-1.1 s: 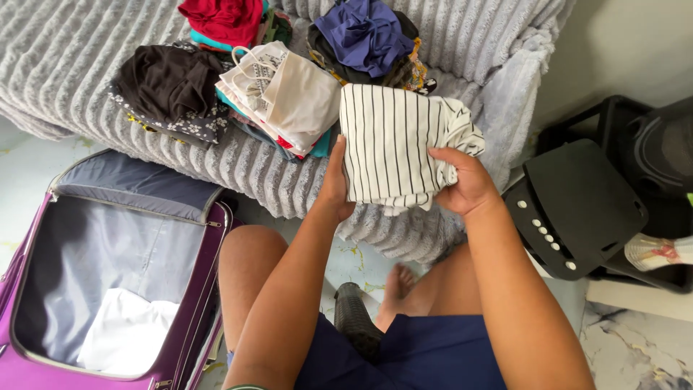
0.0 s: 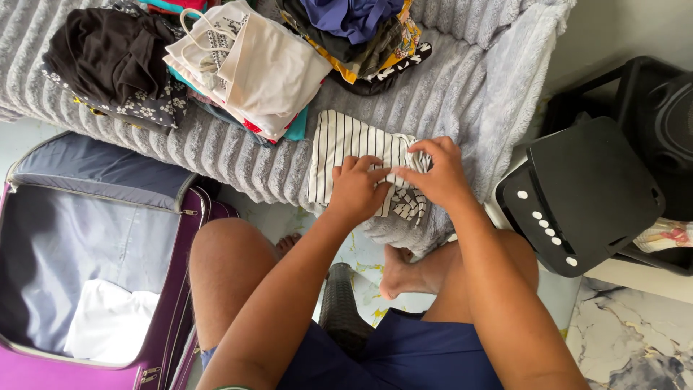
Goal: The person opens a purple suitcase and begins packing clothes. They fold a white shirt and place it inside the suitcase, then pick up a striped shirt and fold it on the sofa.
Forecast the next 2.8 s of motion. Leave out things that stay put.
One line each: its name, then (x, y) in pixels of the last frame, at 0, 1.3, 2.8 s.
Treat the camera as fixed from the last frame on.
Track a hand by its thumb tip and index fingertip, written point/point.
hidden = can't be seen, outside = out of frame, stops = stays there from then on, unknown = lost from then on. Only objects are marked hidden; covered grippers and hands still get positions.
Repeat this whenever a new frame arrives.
left hand: (386, 189)/(392, 172) (359, 156)/(365, 141) (330, 153)/(295, 135)
right hand: (398, 173)/(411, 154) (395, 137)/(393, 137) (404, 150)/(426, 116)

